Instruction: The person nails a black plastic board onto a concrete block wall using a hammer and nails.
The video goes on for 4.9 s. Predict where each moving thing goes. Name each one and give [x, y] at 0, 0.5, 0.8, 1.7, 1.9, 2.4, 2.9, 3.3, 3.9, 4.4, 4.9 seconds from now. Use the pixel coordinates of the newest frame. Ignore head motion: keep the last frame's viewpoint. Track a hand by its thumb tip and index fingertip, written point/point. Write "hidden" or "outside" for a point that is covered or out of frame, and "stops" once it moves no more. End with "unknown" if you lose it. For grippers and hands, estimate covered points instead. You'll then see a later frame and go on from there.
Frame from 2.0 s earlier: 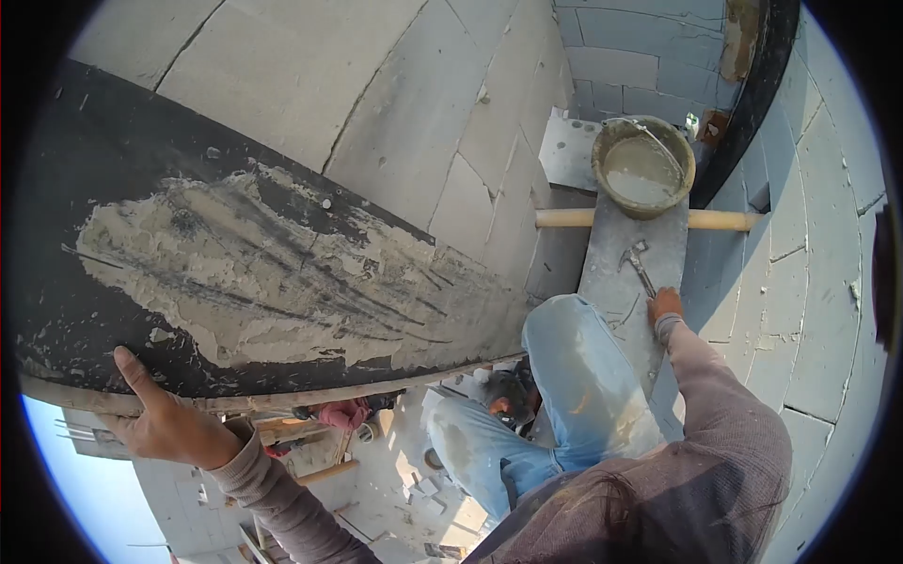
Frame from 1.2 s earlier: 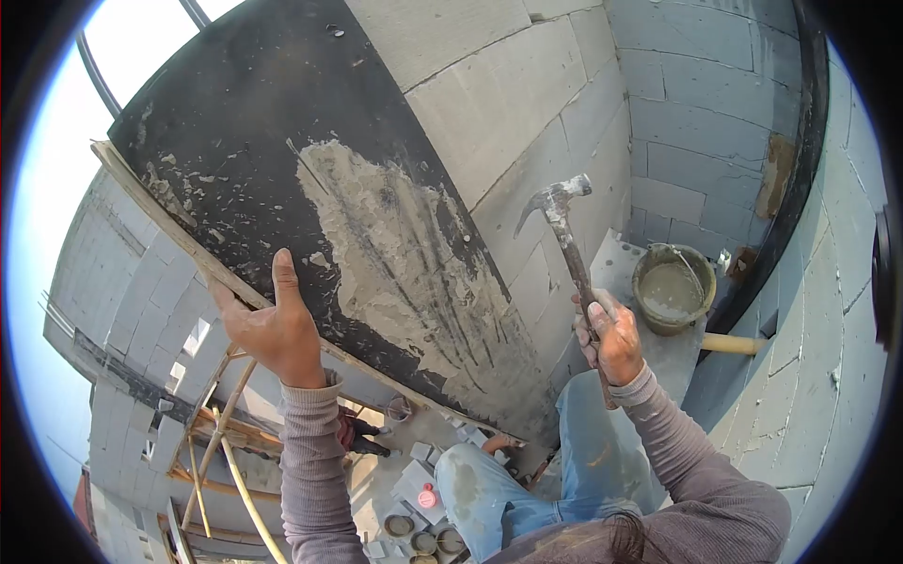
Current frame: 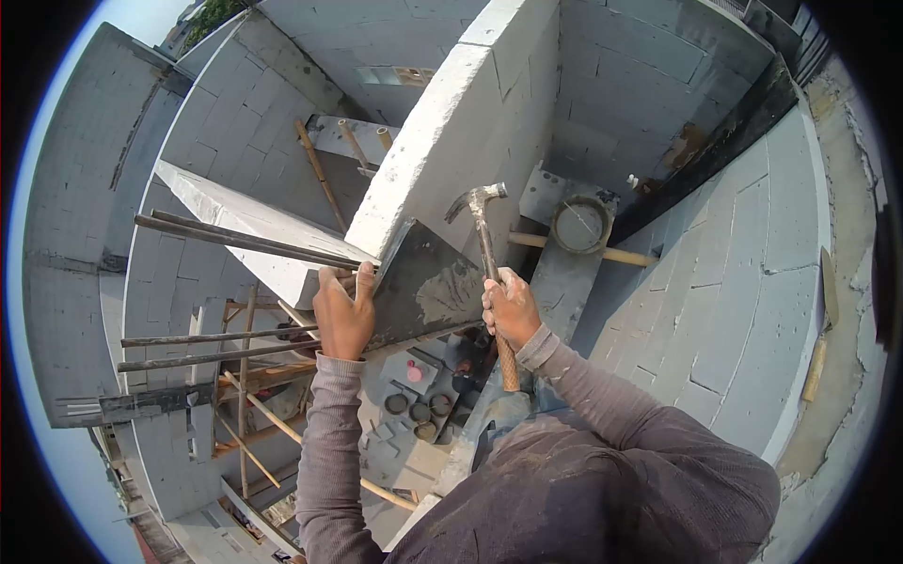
claw hammer: [490, 268] [467, 288] [463, 294] [480, 279] [478, 276] [472, 284] [482, 284] [474, 282] [484, 281] [511, 265] [486, 289]
black plastic board: [427, 289] [414, 297] [417, 298] [427, 290] [427, 288] [426, 283] [429, 286] [429, 282] [430, 289] [423, 269] [435, 241]
left hand: [369, 265]/[351, 273] [376, 245]/[372, 264] [379, 244]/[369, 267] [381, 246]/[366, 273] [380, 245]/[366, 274] [380, 244]/[368, 274] [380, 248]/[368, 274] [377, 245]/[369, 268] [378, 246]/[367, 274] [375, 251]/[372, 269] [365, 265]/[349, 277]
right hand: [487, 281]/[485, 286] [459, 296]/[463, 302] [455, 300]/[459, 306] [474, 289]/[480, 294] [474, 287]/[478, 291] [466, 288]/[464, 291] [473, 282]/[476, 287] [465, 283]/[468, 290] [477, 288]/[485, 292] [510, 267]/[511, 275] [482, 300]/[484, 301]

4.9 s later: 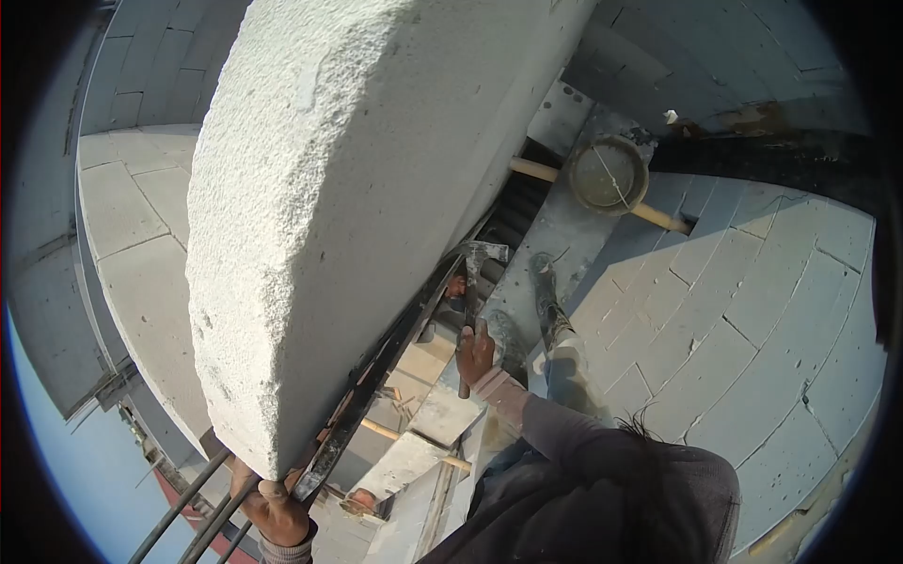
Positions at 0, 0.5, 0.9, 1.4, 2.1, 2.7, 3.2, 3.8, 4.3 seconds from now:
claw hammer: [471, 307] [479, 315] [489, 312] [505, 347] [486, 387] [481, 331] [485, 340] [512, 341] [431, 437]
black plastic board: [374, 374] [363, 402] [348, 425] [335, 459] [335, 462] [336, 454] [336, 455] [334, 455] [344, 461]
left hand: [265, 487]/[253, 440] [269, 486]/[249, 445] [274, 482]/[255, 441] [274, 477]/[267, 441] [276, 479]/[273, 443] [278, 483]/[268, 443] [271, 472]/[263, 433] [275, 471]/[272, 439] [268, 471]/[272, 454]
right hand: [463, 329]/[467, 325] [485, 334]/[481, 341] [499, 333]/[495, 346] [516, 331]/[493, 335] [478, 334]/[477, 348] [479, 337]/[484, 355] [480, 334]/[481, 356] [516, 338]/[498, 366] [431, 463]/[434, 472]

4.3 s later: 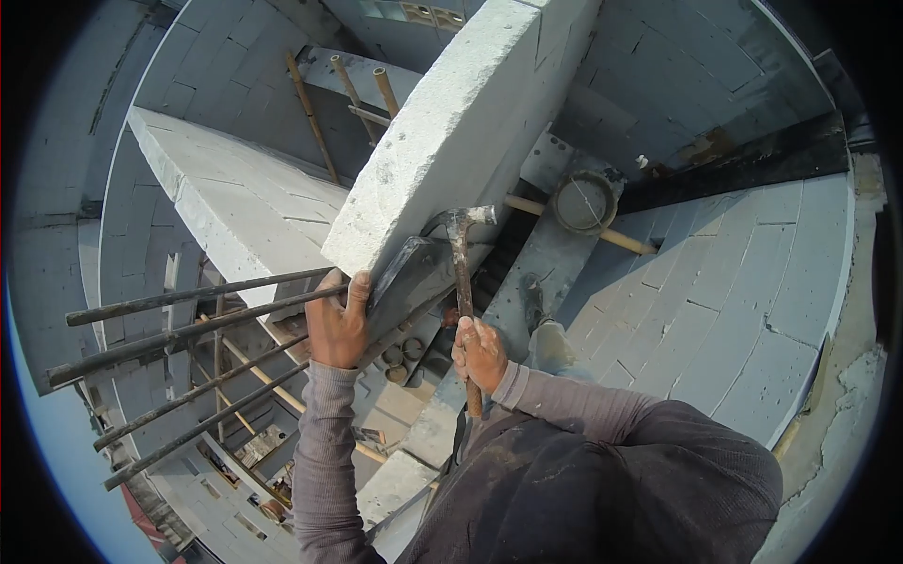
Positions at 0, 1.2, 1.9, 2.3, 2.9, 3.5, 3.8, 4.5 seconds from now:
claw hammer: [466, 299] [494, 308] [507, 322] [527, 300] [477, 299] [478, 347] [475, 349] [525, 390]
black plastic board: [416, 275] [416, 328] [419, 305] [417, 327] [406, 318] [416, 343] [414, 342] [410, 335]
left hand: [361, 271]/[350, 287] [367, 271]/[355, 291] [396, 301]/[335, 281] [420, 262]/[350, 158] [418, 254]/[357, 184] [416, 234]/[394, 183] [417, 232]/[392, 181] [411, 229]/[387, 181]
right hand: [465, 318]/[463, 343] [491, 313]/[508, 341] [518, 362]/[532, 356] [525, 334]/[524, 334] [472, 331]/[477, 333] [470, 334]/[464, 342] [465, 330]/[455, 339] [532, 376]/[486, 364]

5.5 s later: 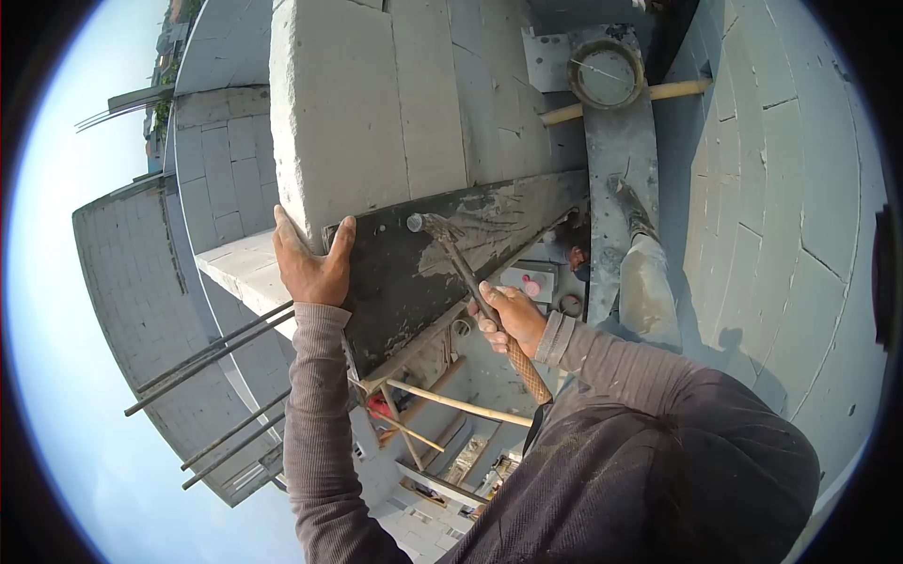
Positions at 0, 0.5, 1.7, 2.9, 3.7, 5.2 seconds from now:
claw hammer: [476, 293] [459, 297] [458, 298] [525, 243] [534, 240] [427, 306]
black plastic board: [423, 268] [416, 276] [431, 262] [450, 238] [448, 232] [407, 317]
left hand: [351, 221]/[277, 208] [346, 217]/[277, 207] [307, 221]/[279, 208] [303, 228]/[278, 209] [304, 226]/[281, 205] [327, 222]/[266, 225]
right hand: [484, 281]/[477, 308] [458, 301]/[460, 323] [464, 304]/[476, 318] [522, 243]/[524, 254] [530, 236]/[530, 250] [426, 321]/[441, 310]

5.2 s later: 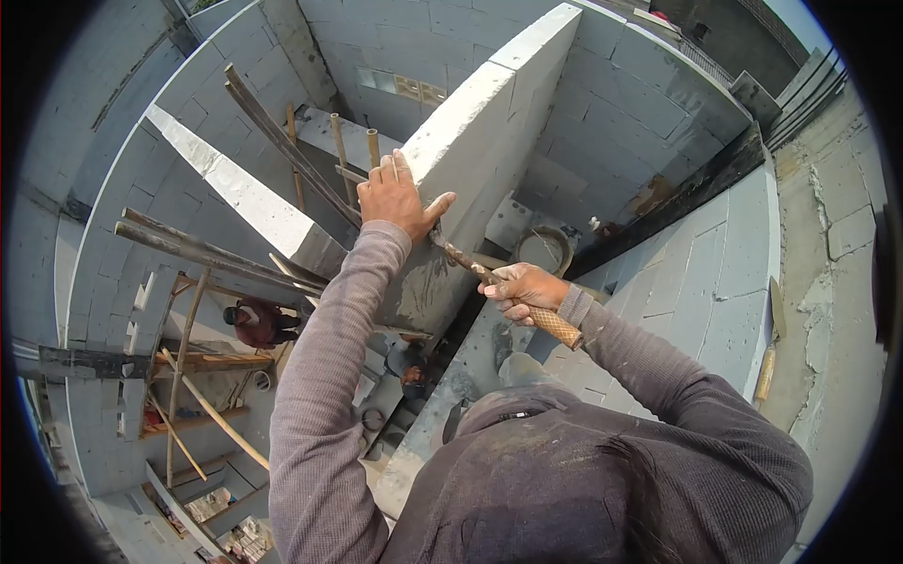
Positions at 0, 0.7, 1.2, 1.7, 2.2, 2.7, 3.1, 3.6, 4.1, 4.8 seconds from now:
claw hammer: [491, 279] [488, 281] [500, 267] [482, 291] [472, 292] [482, 261] [488, 265] [493, 263] [497, 262] [574, 278]
black plastic board: [427, 289] [425, 291] [428, 287] [431, 276] [427, 291] [418, 286] [437, 284] hidden hidden [405, 275]
left hand: [442, 195]/[393, 152] [433, 205]/[389, 153] [440, 185]/[388, 153] [435, 182]/[389, 155] [425, 172]/[389, 151] [418, 180]/[390, 147] [399, 200]/[395, 165] [400, 208]/[395, 161] [397, 197]/[386, 165] [435, 282]/[469, 281]
right hand: [489, 286]/[491, 288] [523, 323]/[531, 308] [507, 283]/[510, 285] [471, 301]/[480, 291] [466, 333]/[479, 314] [497, 296]/[513, 297] [509, 289]/[527, 308] [512, 283]/[538, 302] [517, 283]/[547, 299] [628, 318]/[666, 358]

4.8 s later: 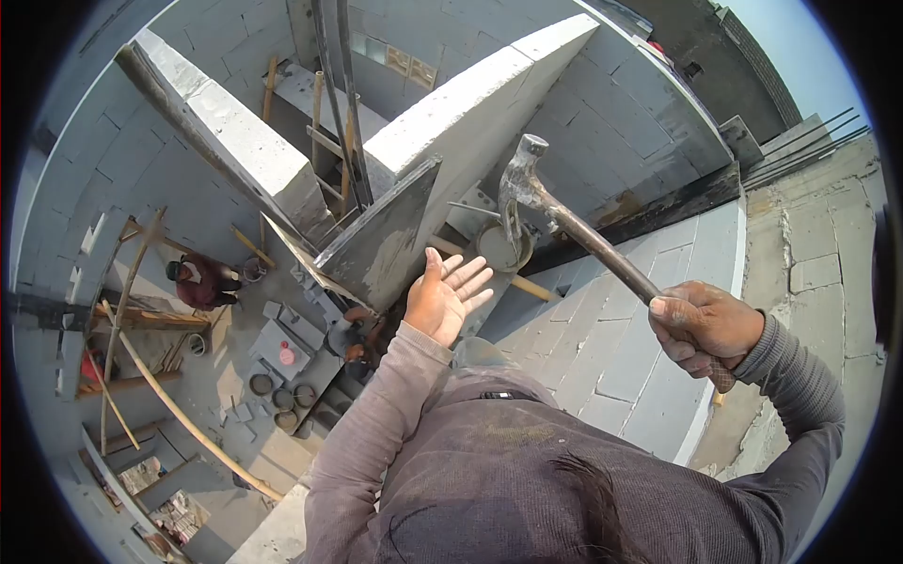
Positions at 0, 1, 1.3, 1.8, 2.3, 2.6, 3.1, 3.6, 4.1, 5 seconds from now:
claw hammer: [607, 254] [508, 324] [494, 284] [409, 277] [406, 279] [404, 283] [404, 295] [423, 273] [458, 268] [457, 263]
black plastic board: [384, 240] [384, 240] [384, 240] [389, 239] [374, 246] [353, 264] [344, 267] [375, 251] [393, 237] [404, 227]
left hand: [436, 244]/[461, 252] [464, 307]/[461, 308] [445, 226]/[426, 217] [432, 171]/[419, 119] [405, 168]/[383, 116] [358, 178]/[329, 120] [352, 185]/[317, 132] [409, 174]/[384, 118] [431, 170]/[428, 109] [428, 168]/[421, 106]
right hand: [657, 295]/[682, 337] [517, 349]/[520, 375] [497, 320]/[500, 325] [426, 289]/[427, 280] [428, 290]/[429, 283] [421, 285]/[424, 278] [398, 303]/[401, 314] [404, 274]/[409, 279] [453, 272]/[458, 277] [449, 267]/[451, 275]

